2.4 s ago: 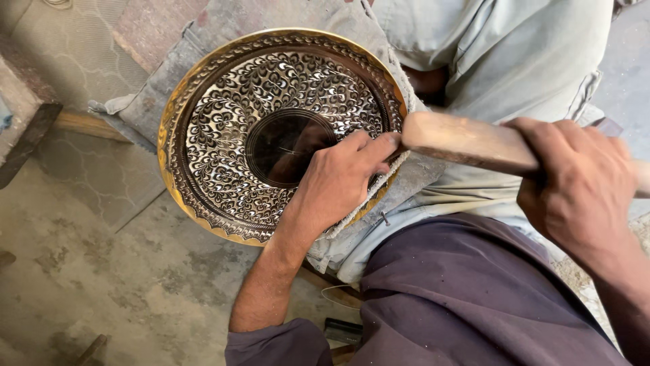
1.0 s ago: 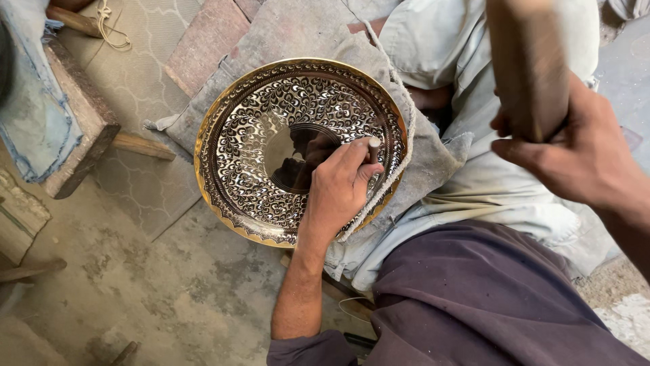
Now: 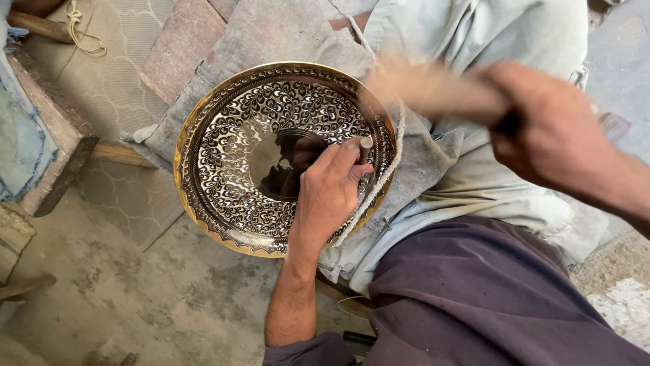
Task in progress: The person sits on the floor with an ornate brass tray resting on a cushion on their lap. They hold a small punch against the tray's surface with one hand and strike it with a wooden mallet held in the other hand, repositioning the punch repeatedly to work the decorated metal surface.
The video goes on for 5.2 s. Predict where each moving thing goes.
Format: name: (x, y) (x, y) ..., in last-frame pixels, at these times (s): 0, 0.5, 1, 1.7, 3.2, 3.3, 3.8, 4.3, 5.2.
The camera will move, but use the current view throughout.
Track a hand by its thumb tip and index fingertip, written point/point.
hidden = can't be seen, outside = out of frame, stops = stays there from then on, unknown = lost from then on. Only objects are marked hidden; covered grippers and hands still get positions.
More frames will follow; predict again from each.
wooden mallet stick: (469, 100) (496, 112) (481, 114) (478, 99) (422, 101) (457, 104) (425, 106) (456, 114) (532, 112)
small wooden-handled punch: (365, 150) (363, 156) (365, 153) (367, 154) (339, 166) (342, 170) (337, 163) (342, 164) (298, 275)
left hand: (359, 164)/(364, 140) (359, 165)/(366, 141) (358, 167)/(366, 143) (361, 169)/(364, 143) (352, 168)/(337, 158) (352, 168)/(336, 158) (352, 168)/(337, 165) (354, 169)/(338, 153) (317, 268)/(298, 264)
right hand: (489, 119)/(475, 83) (497, 129)/(482, 81) (499, 136)/(480, 95) (489, 130)/(476, 92) (465, 106)/(428, 72) (464, 110)/(432, 72) (463, 114)/(434, 77) (472, 117)/(447, 91) (507, 137)/(519, 109)

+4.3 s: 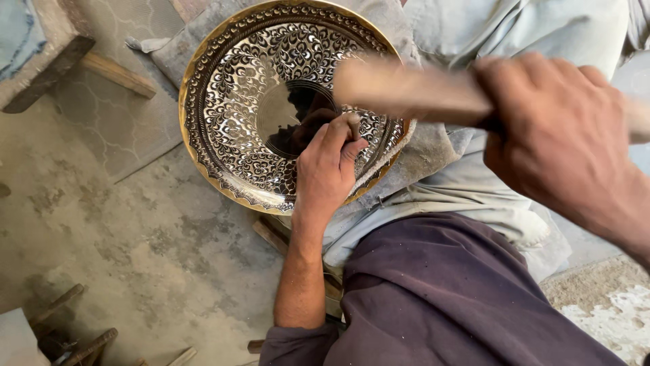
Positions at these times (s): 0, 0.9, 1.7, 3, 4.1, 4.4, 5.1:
wooden mallet stick: (482, 100) (540, 126) (378, 87) (327, 134) (316, 142) (322, 142) (335, 140)
small wooden-handled punch: (353, 128) (283, 228) (305, 184) hidden hidden hidden hidden
left hand: (364, 136)/(353, 115) (304, 226)/(285, 219) (318, 174)/(307, 177) (332, 176)/(321, 180) (332, 176)/(322, 177) (331, 179)/(317, 175) (330, 182)/(318, 172)
right hand: (497, 106)/(481, 73) (511, 145)/(529, 121) (408, 82)/(354, 60) (334, 139)/(271, 135) (327, 145)/(263, 135) (334, 145)/(276, 134) (357, 144)/(296, 124)

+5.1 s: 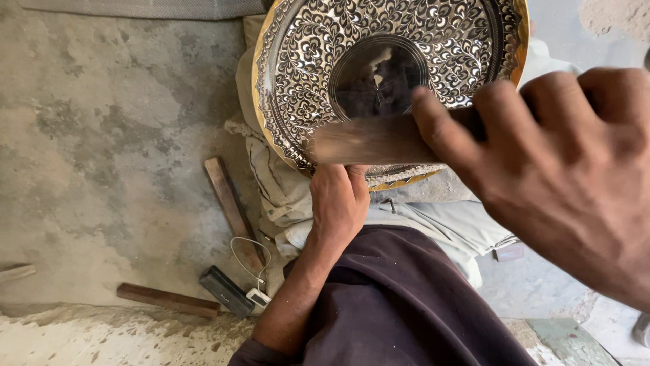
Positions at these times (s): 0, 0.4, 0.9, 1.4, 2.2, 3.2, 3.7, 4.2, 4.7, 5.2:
wooden mallet stick: (462, 132) (428, 141) (486, 102) (484, 89) (456, 99) (471, 110) (464, 125) (465, 132) (485, 140) (504, 110)
small wooden-handled punch: hidden hidden (337, 140) (346, 141) (347, 143) hidden hidden hidden hidden (359, 130)
left hand: (359, 164)/(352, 148) (353, 172)/(353, 168) (355, 147)/(335, 128) (365, 144)/(348, 131) (367, 147)/(353, 147) (366, 145)/(349, 136) (361, 151)/(351, 143) (360, 148)/(349, 135) (360, 151)/(352, 134) (367, 133)/(358, 121)
right hand: (479, 149)/(431, 92) (475, 140)/(407, 80) (534, 110)/(483, 50) (521, 105)/(474, 36) (504, 112)/(452, 60) (515, 115)/(461, 72) (518, 119)/(468, 71) (511, 129)/(483, 78) (511, 145)/(482, 84) (555, 130)/(519, 75)

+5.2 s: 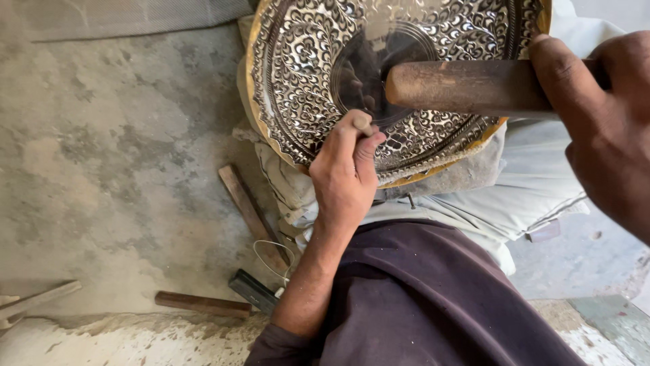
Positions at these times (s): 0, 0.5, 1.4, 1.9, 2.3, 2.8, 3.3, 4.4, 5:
wooden mallet stick: (528, 88) (507, 57) (516, 50) (501, 73) (498, 53) (511, 78) (516, 53) (558, 71) (551, 97)
small wooden-handled punch: (367, 128) (361, 127) (362, 130) (363, 131) (364, 131) (366, 130) (367, 128) (393, 110) (359, 117)
left hand: (375, 130)/(364, 119) (376, 133)/(365, 129) (379, 132)/(363, 123) (381, 133)/(366, 127) (379, 133)/(367, 124) (380, 131)/(367, 117) (378, 130)/(370, 121) (396, 119)/(395, 100) (381, 121)/(369, 117)
right hand: (591, 106)/(543, 48) (564, 104)/(508, 19) (543, 62)/outside (532, 73)/(508, 7) (535, 76)/(508, 17) (545, 91)/(522, 7) (552, 88)/(532, 27) (589, 104)/(578, 59) (607, 116)/(586, 67)

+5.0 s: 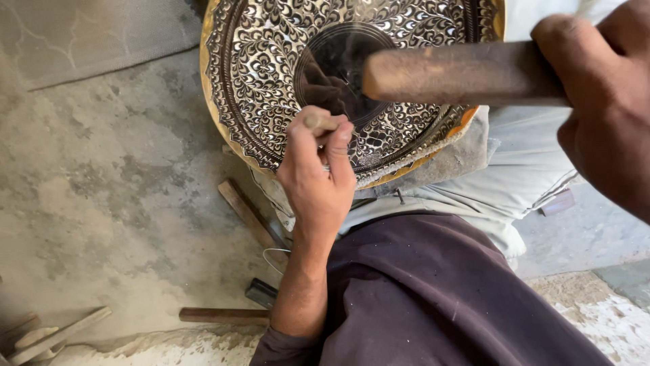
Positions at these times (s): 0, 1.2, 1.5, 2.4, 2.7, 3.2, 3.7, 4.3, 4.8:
wooden mallet stick: (518, 73) (483, 63) (484, 54) (494, 78) (528, 64) (511, 108) (556, 104) (571, 165) (569, 183)
small wooden-handled punch: (326, 123) (347, 119) (351, 118) (356, 116) (358, 115) (352, 114) (346, 113) (271, 250) (295, 264)
left hand: (349, 123)/(336, 121) (365, 122)/(353, 118) (366, 120)/(354, 113) (367, 120)/(359, 104) (367, 119)/(361, 101) (368, 117)/(367, 90) (360, 120)/(350, 104) (285, 246)/(263, 239) (314, 264)/(291, 249)
right hand: (580, 85)/(548, 38) (555, 57)/(515, 16) (555, 78)/(513, 37) (549, 80)/(507, 27) (562, 91)/(529, 33) (560, 113)/(543, 55) (596, 120)/(594, 70) (537, 179)/(567, 150) (535, 192)/(570, 160)

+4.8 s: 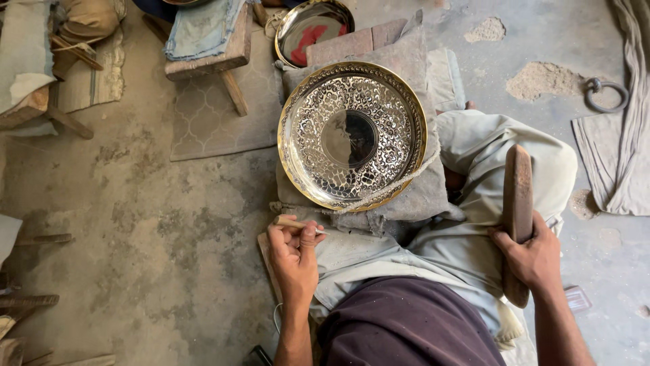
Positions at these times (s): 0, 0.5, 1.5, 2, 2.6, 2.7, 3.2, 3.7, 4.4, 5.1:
wooden mallet stick: (517, 224) (518, 221) (516, 155) (412, 107) (441, 117) (446, 131) (461, 145) (466, 159) (478, 198) (474, 222)
small wooden-handled punch: (300, 226) (316, 209) (369, 149) (369, 149) (380, 147) (380, 151) (385, 153) (390, 156) (399, 166) (404, 173)
left hand: (311, 225)/(299, 218) (323, 209)/(313, 201) (379, 156)/(372, 143) (378, 154)/(371, 152) (384, 157)/(380, 139) (385, 159)/(380, 140) (388, 163)/(386, 146) (385, 164)/(391, 147) (385, 167)/(401, 159) (389, 172)/(401, 169)
right hand: (491, 229)/(515, 208) (494, 229)/(515, 210) (488, 182)/(511, 162) (435, 113)/(412, 88) (461, 132)/(448, 107) (466, 137)/(454, 110) (474, 154)/(469, 124) (479, 171)/(469, 147) (480, 215)/(484, 192) (468, 237)/(482, 214)

